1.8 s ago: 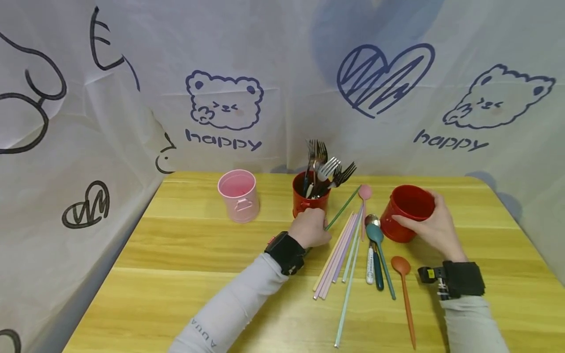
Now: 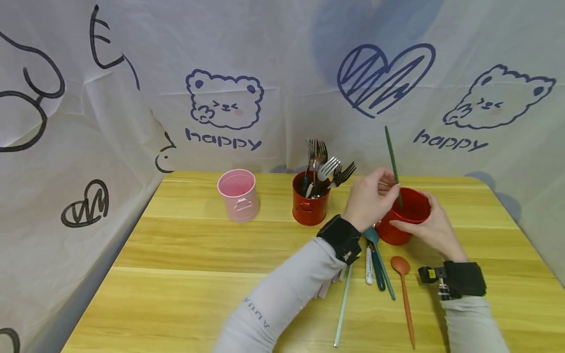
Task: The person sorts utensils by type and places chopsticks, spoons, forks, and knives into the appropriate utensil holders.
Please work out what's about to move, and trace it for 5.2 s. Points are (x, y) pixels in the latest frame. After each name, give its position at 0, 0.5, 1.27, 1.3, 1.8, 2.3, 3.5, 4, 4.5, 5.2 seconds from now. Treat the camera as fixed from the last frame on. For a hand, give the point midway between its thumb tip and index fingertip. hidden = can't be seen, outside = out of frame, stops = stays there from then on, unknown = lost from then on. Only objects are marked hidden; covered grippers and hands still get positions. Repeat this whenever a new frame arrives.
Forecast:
green chopstick: (394, 168) (395, 181) stops
left hand: (389, 184) (383, 197) (341, 221) (339, 222) (329, 242) (330, 249) (331, 250) (330, 252) (330, 250) (327, 246)

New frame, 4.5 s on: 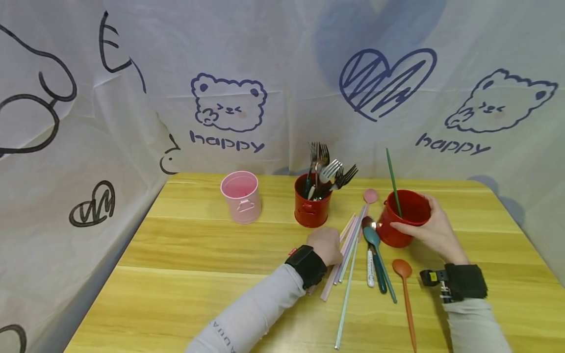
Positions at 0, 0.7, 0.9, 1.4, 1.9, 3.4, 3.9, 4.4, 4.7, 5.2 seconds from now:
pink chopstick: (333, 255) (327, 253) (327, 250) (332, 247) (344, 234) (383, 166) (386, 182) (388, 202) stops
left hand: (332, 252) (329, 248) (328, 246) (331, 242) (340, 233) (380, 170) (382, 184) (369, 205) (354, 217) (332, 235)

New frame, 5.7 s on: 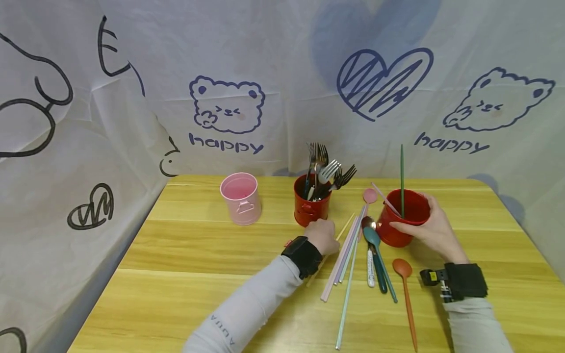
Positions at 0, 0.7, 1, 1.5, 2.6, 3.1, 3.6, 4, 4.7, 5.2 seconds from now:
yellow chopstick: (331, 248) (331, 246) (331, 246) (328, 246) (354, 204) (365, 186) (368, 173) (379, 184) (380, 186) (386, 197)
left hand: (329, 241) (332, 242) (332, 239) (332, 242) (349, 206) (360, 188) (365, 176) (371, 181) (374, 188) (372, 193)

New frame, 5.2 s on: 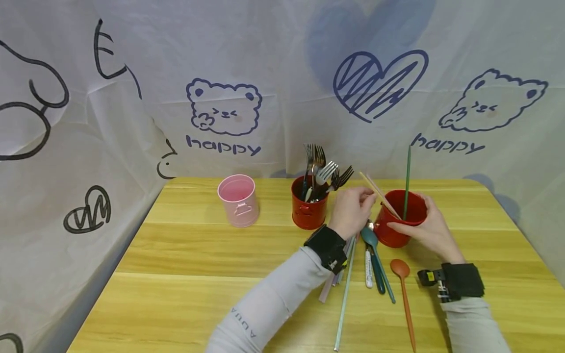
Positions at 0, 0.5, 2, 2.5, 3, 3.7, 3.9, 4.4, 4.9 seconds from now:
pink chopstick: (328, 279) (328, 279) (335, 256) (333, 254) (333, 252) (336, 250) (342, 241) (348, 211) (351, 183)
left hand: (369, 194) (349, 219) (336, 246) (337, 245) (335, 243) (333, 238) (338, 232) (344, 208) (349, 184)

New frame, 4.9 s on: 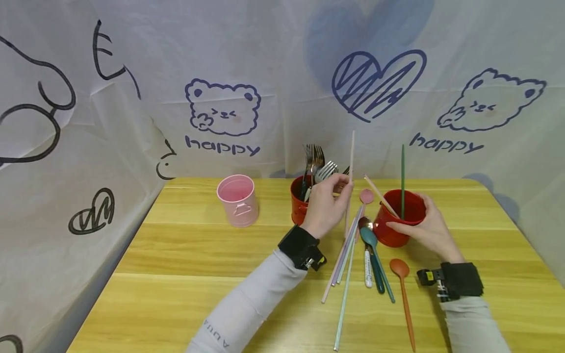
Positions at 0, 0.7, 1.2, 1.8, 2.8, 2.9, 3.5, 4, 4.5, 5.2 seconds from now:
pink chopstick: (350, 183) (365, 171) (379, 176) (383, 198) stops
pink chopstick: (339, 260) (339, 260) (339, 260) (339, 260) (339, 260) (339, 260) (336, 260) (332, 256) (328, 254) (329, 252)
left hand: (348, 183) (362, 173) (375, 180) (365, 211) (337, 244) (337, 246) (338, 250) (337, 248) (335, 247) (331, 241)

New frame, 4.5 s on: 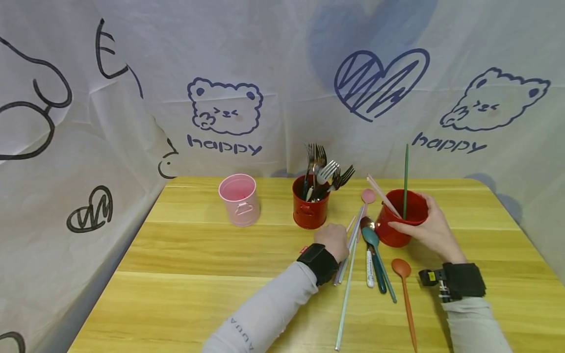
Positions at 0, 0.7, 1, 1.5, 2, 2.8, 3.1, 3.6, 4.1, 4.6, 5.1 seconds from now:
pink chopstick: (331, 254) (332, 251) (336, 243) (345, 231) (350, 215) (358, 190) (363, 179) (377, 177) (387, 188) (385, 195) (385, 195)
left hand: (337, 247) (333, 241) (335, 234) (342, 221) (347, 210) (354, 189) (359, 180) (371, 181) (382, 191) (374, 206) (357, 216)

